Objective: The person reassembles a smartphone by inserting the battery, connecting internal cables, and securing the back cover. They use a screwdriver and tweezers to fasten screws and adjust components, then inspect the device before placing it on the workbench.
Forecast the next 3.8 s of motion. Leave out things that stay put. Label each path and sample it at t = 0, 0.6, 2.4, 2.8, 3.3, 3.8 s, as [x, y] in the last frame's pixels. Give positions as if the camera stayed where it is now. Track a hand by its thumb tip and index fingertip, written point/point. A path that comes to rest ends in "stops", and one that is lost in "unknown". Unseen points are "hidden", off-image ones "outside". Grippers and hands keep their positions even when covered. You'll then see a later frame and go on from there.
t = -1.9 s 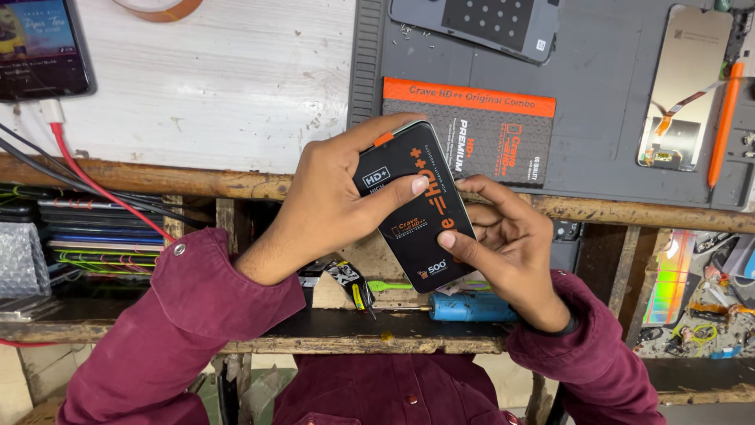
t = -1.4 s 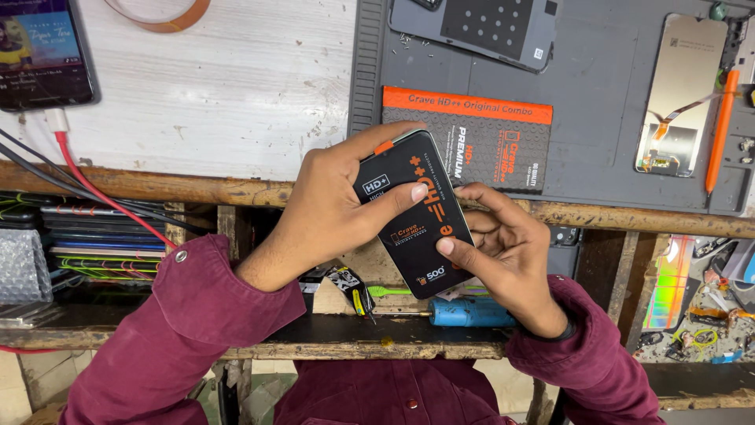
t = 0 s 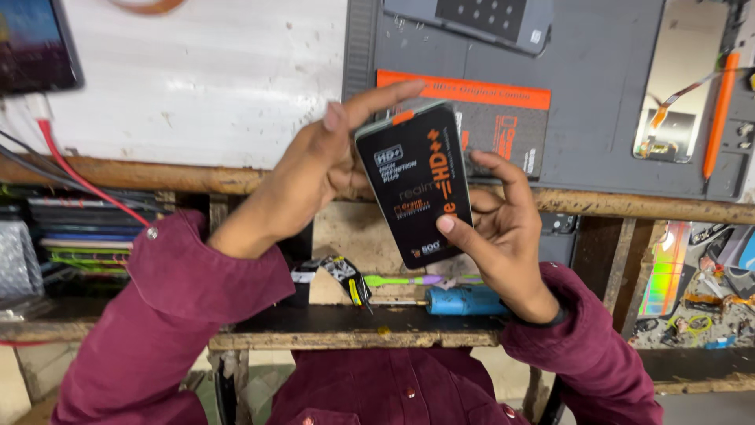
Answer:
smartphone with open back and printed screen film: [415, 184] [468, 144] [457, 145] stops
teal precision screwdriver: hidden hidden hidden hidden [740, 61] [641, 49]
left hand: [322, 114]/[403, 95] [363, 115]/[376, 63] [412, 187]/[398, 80] [381, 69]/[392, 44] [428, 51]/[419, 41] [411, 23]/[398, 9]
right hand: [447, 221]/[478, 154] [529, 178]/[532, 169] outside outside [687, 30]/[677, 16] [588, 14]/outside

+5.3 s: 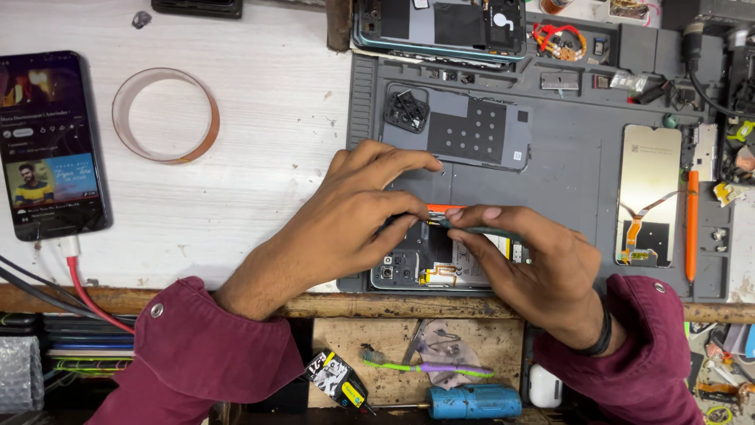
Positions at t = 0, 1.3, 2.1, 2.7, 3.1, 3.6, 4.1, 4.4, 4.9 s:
teal precision screwdriver: [474, 227] [458, 190] [477, 218] [448, 226] [431, 231] [443, 229] [452, 234] [449, 223] [449, 234]
left hand: [410, 229]/[420, 222] [384, 167]/[386, 160] [396, 236]/[372, 195] [405, 240]/[391, 193] [403, 250]/[408, 200] [391, 235]/[394, 190] [391, 168]/[390, 160] [379, 165]/[375, 163] [364, 160]/[365, 158]
right hand: [457, 235]/[495, 211] [439, 229]/[438, 178] [451, 240]/[475, 183] [452, 257]/[476, 242] [450, 258]/[446, 232] [431, 252]/[446, 228] [445, 255]/[440, 228] [429, 243]/[423, 195] [432, 258]/[423, 214]

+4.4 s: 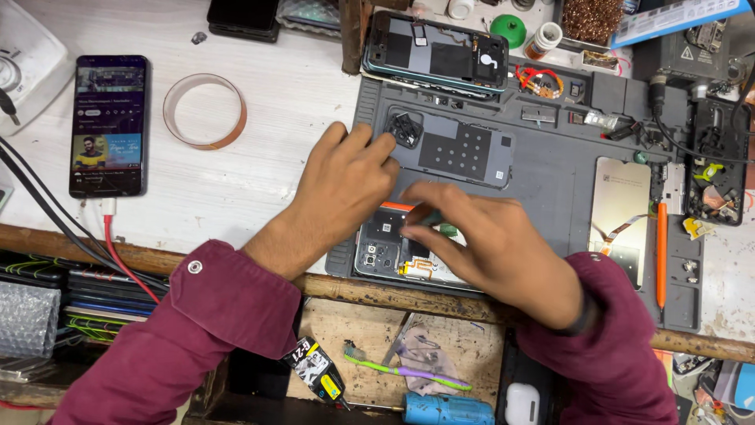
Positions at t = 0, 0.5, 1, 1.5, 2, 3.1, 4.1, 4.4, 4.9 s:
teal precision screwdriver: [429, 220] [428, 227] [427, 227] [438, 225] [442, 251] [407, 261] [413, 266] [401, 258] [418, 271]
left hand: [380, 174]/[377, 173] [368, 171]/[369, 169] [361, 190]/[351, 185] [369, 236]/[346, 208] [375, 251]/[352, 223] [391, 271]/[395, 236] [376, 230]/[362, 194] [368, 220]/[366, 184] [381, 244]/[373, 196]
right hand: [412, 236]/[409, 193] [413, 248]/[407, 207] [421, 245]/[413, 202] [420, 244]/[439, 191] [427, 269]/[458, 242] [417, 284]/[425, 254] [396, 282]/[397, 253] [405, 288]/[397, 257] [403, 290]/[405, 255]

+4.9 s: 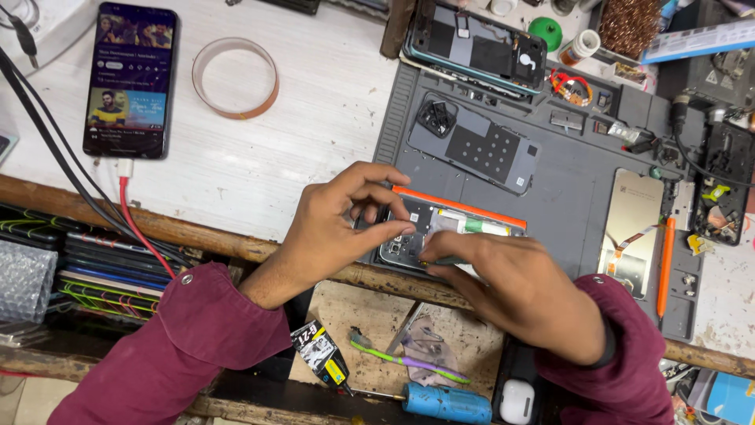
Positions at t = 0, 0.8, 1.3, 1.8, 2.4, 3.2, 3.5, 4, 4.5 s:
teal precision screwdriver: [448, 260] [470, 240] [453, 231] [494, 185] [521, 212] [454, 229] [437, 212] [441, 206] [433, 177]
left hand: [407, 230]/[405, 181] [413, 235]/[410, 180] [407, 224]/[408, 172] [407, 210]/[407, 188] [404, 208]/[401, 199] [408, 217]/[400, 182] [403, 204]/[403, 167] [390, 204]/[393, 159] [390, 205]/[387, 153]
right hand: [429, 278]/[439, 242] [452, 250]/[504, 241] [441, 234]/[475, 230] [471, 191]/[519, 166] [494, 210]/[567, 207] [453, 241]/[497, 248] [431, 223]/[455, 213] [433, 214]/[439, 197] [430, 197]/[432, 160]

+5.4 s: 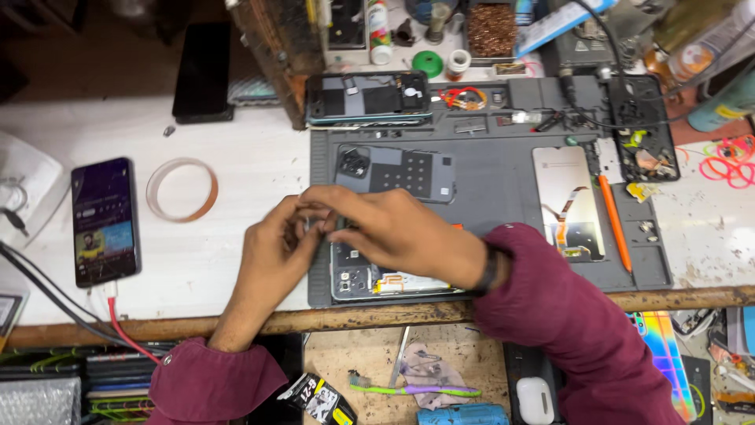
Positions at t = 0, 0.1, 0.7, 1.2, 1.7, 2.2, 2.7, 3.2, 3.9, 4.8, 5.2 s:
teal precision screwdriver: [330, 223] [349, 221] [442, 101] [342, 225] [334, 242] [326, 239] [329, 236] [318, 241] [310, 234] [369, 160] [356, 189]
left hand: [316, 228]/[317, 206] [329, 215]/[329, 202] [379, 209]/[376, 204] [289, 258]/[259, 246] [291, 262]/[261, 242] [293, 259]/[267, 235] [310, 265]/[305, 234] [310, 262]/[299, 226] [293, 251]/[281, 217] [313, 213]/[313, 202] [272, 236]/[255, 228]
right hand: [330, 243]/[311, 194] [334, 238]/[319, 179] [413, 108]/[454, 51] [330, 240]/[332, 189] [330, 253]/[337, 212] [336, 250]/[341, 225] [325, 253]/[310, 216] [318, 253]/[312, 236] [305, 257]/[292, 221] [345, 167]/[355, 121] [338, 196]/[352, 149]

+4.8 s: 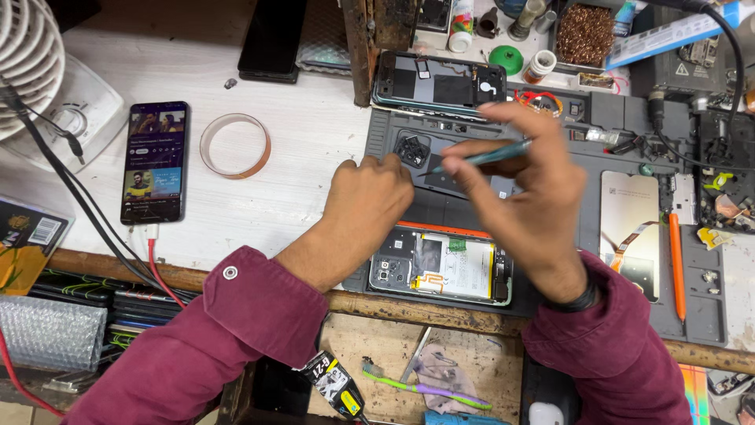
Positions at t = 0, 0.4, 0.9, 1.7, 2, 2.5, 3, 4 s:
teal precision screwdriver: [486, 157] [465, 185] [421, 252] [386, 254] [389, 252] [394, 248] [399, 244] [571, 122]
left hand: [384, 195]/[387, 184] [350, 210]/[335, 199] [363, 253]/[337, 217] [381, 272]/[374, 224] [372, 268]/[375, 221] [372, 265]/[372, 215] [373, 265]/[372, 215] [411, 201]/[412, 193]
right hand: [454, 157]/[486, 111] [439, 187]/[477, 141] [406, 262]/[428, 226] [395, 268]/[397, 241] [400, 276]/[402, 250] [388, 273]/[382, 251] [381, 268]/[379, 228] [524, 129]/[630, 53]

